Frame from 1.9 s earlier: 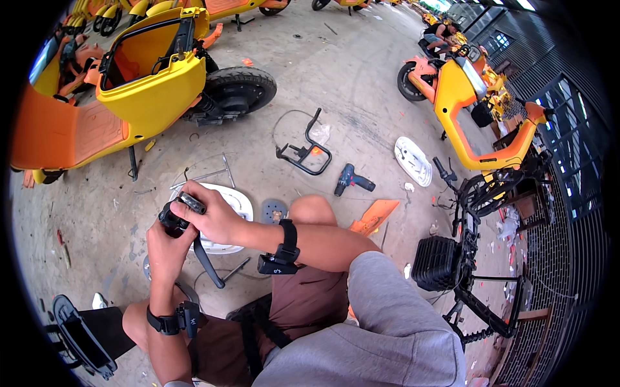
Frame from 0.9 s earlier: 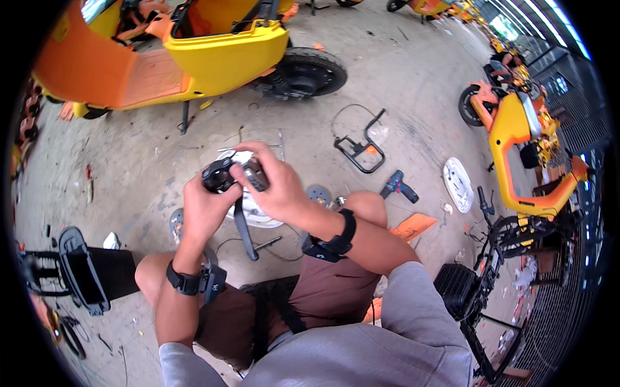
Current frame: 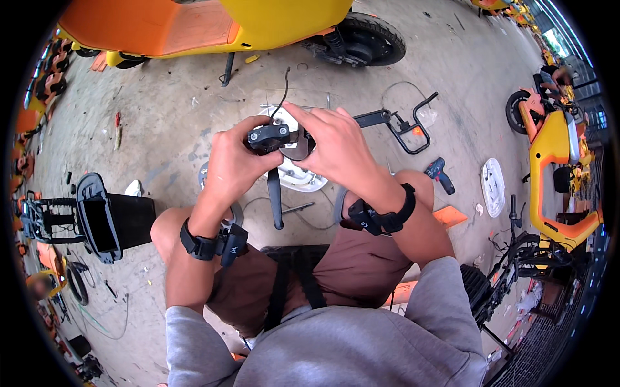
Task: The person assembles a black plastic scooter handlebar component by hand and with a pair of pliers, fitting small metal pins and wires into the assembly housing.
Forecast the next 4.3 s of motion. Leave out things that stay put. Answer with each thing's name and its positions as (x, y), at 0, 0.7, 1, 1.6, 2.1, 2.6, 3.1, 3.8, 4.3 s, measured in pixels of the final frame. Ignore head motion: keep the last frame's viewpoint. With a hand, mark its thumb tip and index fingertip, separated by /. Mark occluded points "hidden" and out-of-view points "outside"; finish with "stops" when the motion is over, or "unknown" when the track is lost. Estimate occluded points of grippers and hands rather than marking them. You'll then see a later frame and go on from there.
black brake lever assembly with wire: (271, 148) (268, 151) (269, 157) (270, 159) (269, 163) (267, 162) (261, 150) stops
adjustable wrench: (310, 141) (311, 148) (310, 153) (310, 153) (310, 156) (309, 158) (312, 144) (298, 145) (292, 152)
left hand: (275, 154)/(268, 126) (274, 160)/(267, 130) (274, 167)/(268, 139) (276, 173)/(272, 147) (276, 182)/(275, 164) (276, 183)/(272, 173) (275, 164)/(268, 151) (273, 155)/(266, 134) (271, 156)/(260, 140)
right hand: (297, 155)/(289, 104) (287, 169)/(292, 136) (289, 171)/(295, 148) (292, 177)/(293, 149) (291, 183)/(298, 157) (290, 184)/(292, 155) (279, 171)/(296, 126) (278, 152)/(282, 142) (279, 153)/(283, 143)

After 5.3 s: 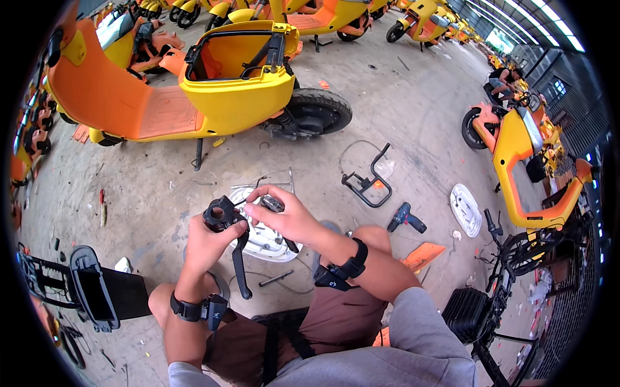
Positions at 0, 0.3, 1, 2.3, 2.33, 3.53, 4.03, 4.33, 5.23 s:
black brake lever assembly with wire: (228, 221) (231, 226) (221, 219) (252, 229) (253, 229) (260, 217) (257, 219) (257, 223) (245, 228)
adjustable wrench: (275, 209) (294, 199) (278, 221) (279, 197) (281, 198) (290, 181) (286, 186) (281, 191) (260, 200)
thin metal hex key: hidden hidden hidden hidden hidden (243, 221) (242, 229) (241, 236) hidden
left hand: (243, 223)/(236, 222) (247, 230)/(236, 230) (235, 221)/(227, 217) (258, 238)/(252, 244) (260, 238)/(254, 244) (246, 225)/(244, 222) (249, 230)/(245, 227) (254, 234)/(249, 235) (246, 222)/(236, 221)
right hand: (249, 208)/(247, 201) (293, 165)/(281, 174) (275, 210)/(270, 220) (251, 221)/(246, 208) (250, 220)/(247, 207) (274, 184)/(270, 187) (265, 196)/(265, 193) (261, 204)/(262, 198) (247, 220)/(251, 211)

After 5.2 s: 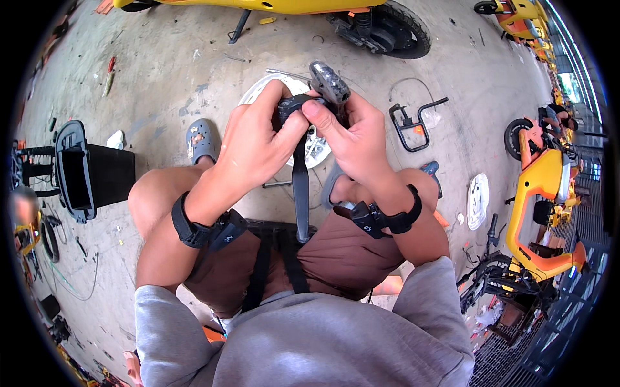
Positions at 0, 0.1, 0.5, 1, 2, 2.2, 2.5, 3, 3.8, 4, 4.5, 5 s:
black brake lever assembly with wire: (295, 119) (292, 112) (265, 106) (259, 110) (262, 152) (261, 149) (252, 113) (255, 118) (260, 118) (261, 120) (263, 119) (257, 118)
adjustable wrench: (332, 90) (330, 92) (318, 127) (315, 125) (312, 142) (310, 139) (325, 136) (315, 135) (312, 137) (313, 139) (312, 142) (306, 134)
left hand: (301, 111)/(285, 106) (291, 105)/(278, 100) (247, 90)/(244, 89) (237, 102)/(236, 96) (255, 111)/(271, 118) (258, 108)/(272, 118) (235, 86)/(241, 89) (250, 105)/(243, 103) (255, 107)/(247, 103) (255, 109)/(249, 104) (257, 105)/(253, 101) (250, 94)/(247, 96)
right hand: (305, 109)/(310, 100) (306, 116)/(312, 91) (302, 160)/(315, 99) (297, 155)/(305, 101) (292, 183)/(308, 109) (292, 180)/(309, 107) (302, 168)/(302, 103) (315, 106)/(317, 155) (295, 156)/(285, 114) (295, 161)/(287, 116) (289, 166)/(289, 112) (287, 158)/(298, 114)

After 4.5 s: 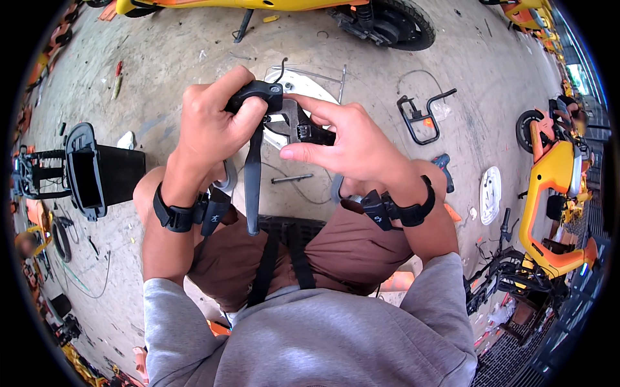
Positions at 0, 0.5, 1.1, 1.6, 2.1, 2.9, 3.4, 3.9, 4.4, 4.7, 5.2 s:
black brake lever assembly with wire: (261, 110) (255, 110) (272, 118) (285, 108) (315, 94) (312, 98) (299, 87) (320, 87) (321, 90) (324, 94) (319, 102)
adjustable wrench: (310, 132) (305, 124) (352, 112) (346, 97) (371, 85) (365, 82) (329, 67) (372, 76) (380, 84) (375, 85) (372, 86)
thin metal hex key: hidden hidden hidden hidden (292, 89) (292, 97) (295, 91) (298, 85) (301, 78) (300, 93) (281, 100)
left hand: (254, 98)/(250, 93) (248, 88)/(245, 90) (268, 106)/(258, 103) (278, 106)/(277, 85) (289, 98)/(291, 85) (293, 101)/(275, 83) (266, 82)/(265, 62) (291, 86)/(295, 70) (296, 81)/(303, 84) (302, 99)/(301, 96) (303, 105)/(294, 106)
right hand: (287, 155)/(287, 103) (287, 149)/(296, 105) (292, 119)/(290, 96) (296, 97)/(300, 101) (349, 57)/(347, 90) (327, 68)/(324, 82) (314, 67)/(322, 82) (343, 59)/(328, 78) (359, 57)/(349, 85) (355, 61)/(340, 80) (340, 67)/(330, 90)

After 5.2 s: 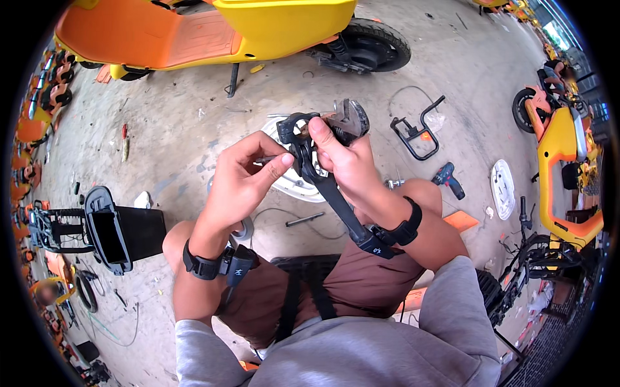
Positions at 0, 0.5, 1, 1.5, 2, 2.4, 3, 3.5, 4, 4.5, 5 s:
black brake lever assembly with wire: (303, 154) (300, 144) (299, 142) (291, 148) (290, 150) (287, 154) (271, 157) (265, 156) (253, 150) (259, 146) (263, 156)
adjustable wrench: (347, 128) (346, 126) (348, 124) (333, 131) (332, 136) (326, 143) (297, 150) (294, 148) (291, 151) (317, 142) (319, 153)
thin metal hex key: (271, 158) (274, 155) (287, 150) (273, 156) (272, 159) hidden hidden hidden hidden hidden hidden
left hand: (290, 159)/(284, 161) (292, 153)/(283, 133) (285, 155)/(283, 150) (294, 162)/(286, 132) (304, 161)/(292, 134) (302, 168)/(292, 161) (288, 164)/(280, 161) (281, 161)/(275, 151) (265, 155)/(266, 142) (270, 149)/(261, 138) (271, 161)/(263, 133)
right hand: (314, 119)/(311, 140) (309, 120)/(312, 132) (308, 119)/(313, 132) (297, 128)/(302, 133) (295, 134)/(303, 137) (288, 142)/(298, 143) (273, 154)/(290, 146) (269, 156)/(284, 145) (265, 170)/(278, 131) (292, 165)/(296, 113) (298, 178)/(297, 131)

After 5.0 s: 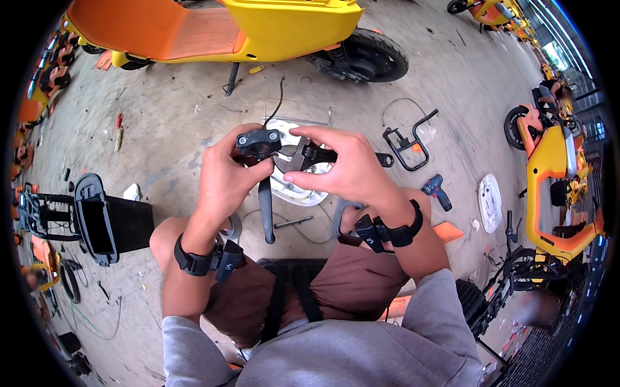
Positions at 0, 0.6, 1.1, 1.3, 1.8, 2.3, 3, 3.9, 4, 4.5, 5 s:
black brake lever assembly with wire: (261, 155) (265, 163) (266, 167) (267, 167) (267, 169) (251, 150) (243, 139) (246, 148) (246, 150) (249, 149) (249, 159)
adjustable wrench: (316, 156) (314, 160) (314, 163) (314, 167) (312, 167) (333, 127) (302, 149) (291, 167) (292, 168) (298, 167) (299, 169)
left hand: (268, 160)/(262, 133) (264, 173)/(265, 142) (269, 179)/(270, 154) (270, 181)/(269, 160) (274, 187)/(271, 167) (264, 160)/(254, 145) (258, 142)/(250, 126) (256, 152)/(243, 117) (255, 152)/(242, 117) (259, 155)/(248, 121) (259, 170)/(258, 140)
right hand: (293, 179)/(296, 133) (294, 190)/(295, 143) (299, 189)/(298, 151) (300, 188)/(298, 156) (301, 190)/(295, 157) (328, 117)/(316, 99) (313, 136)/(290, 158) (288, 183)/(286, 139) (288, 183)/(286, 139) (296, 183)/(291, 138) (300, 182)/(288, 139)

